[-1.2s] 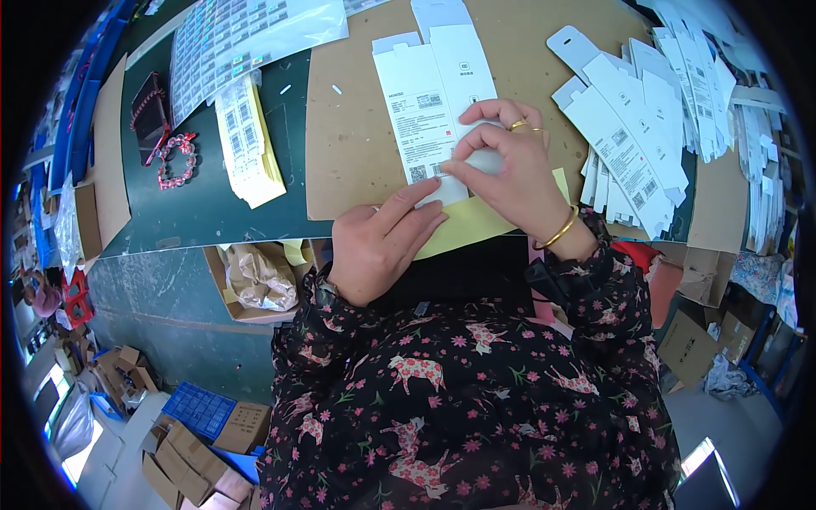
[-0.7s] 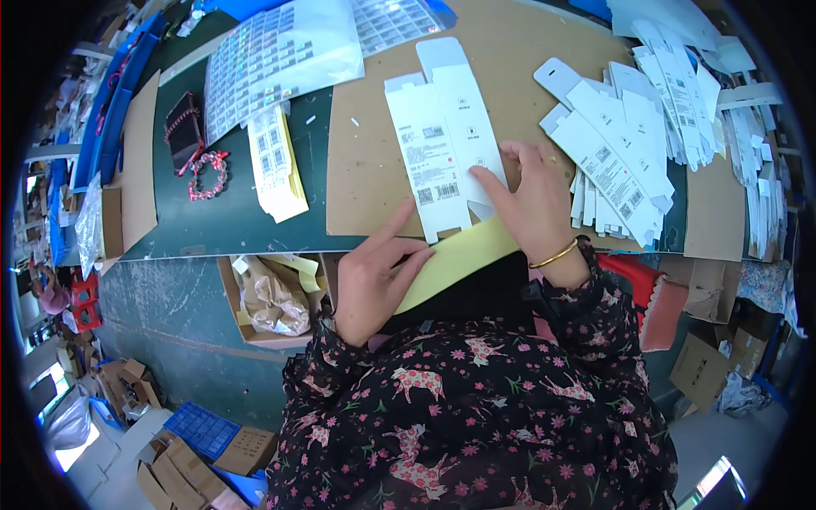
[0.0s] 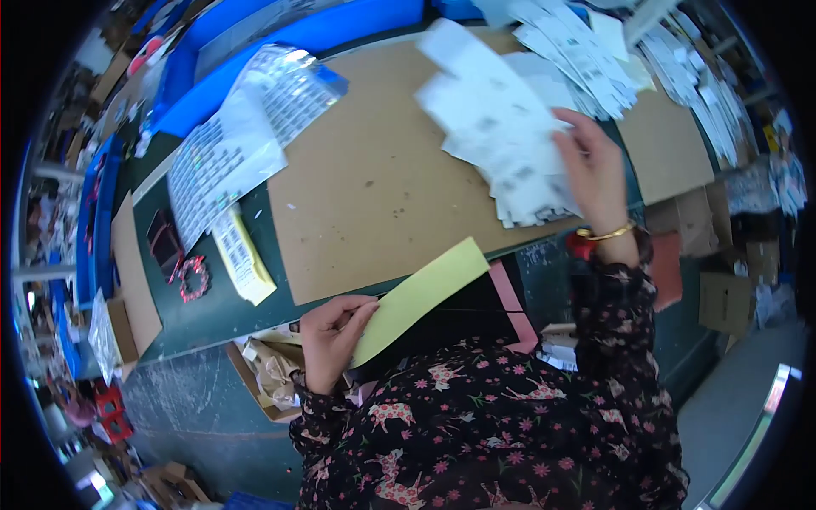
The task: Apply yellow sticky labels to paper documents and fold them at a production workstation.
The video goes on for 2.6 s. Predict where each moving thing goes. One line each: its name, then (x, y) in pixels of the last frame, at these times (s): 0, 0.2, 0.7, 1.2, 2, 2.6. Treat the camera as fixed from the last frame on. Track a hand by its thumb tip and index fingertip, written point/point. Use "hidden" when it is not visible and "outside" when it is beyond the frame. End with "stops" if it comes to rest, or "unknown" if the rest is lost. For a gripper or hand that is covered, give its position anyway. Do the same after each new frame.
flat white printed carton: (495, 115) (532, 136) (562, 127) (539, 137) stops
yellow label backing strip: (417, 295) (426, 294) (417, 303) (400, 335) (214, 216) (206, 226)
left hand: (366, 306)/(365, 300) (389, 297)/(387, 290) (388, 301)/(386, 292) (382, 314)/(384, 295) (222, 236)/(215, 224) (232, 251)/(214, 237)
right hand: (550, 139)/(554, 118) (565, 161)/(585, 135) (591, 155)/(619, 148) (434, 306)/(402, 260) (430, 185)/(421, 131) (460, 222)/(449, 186)

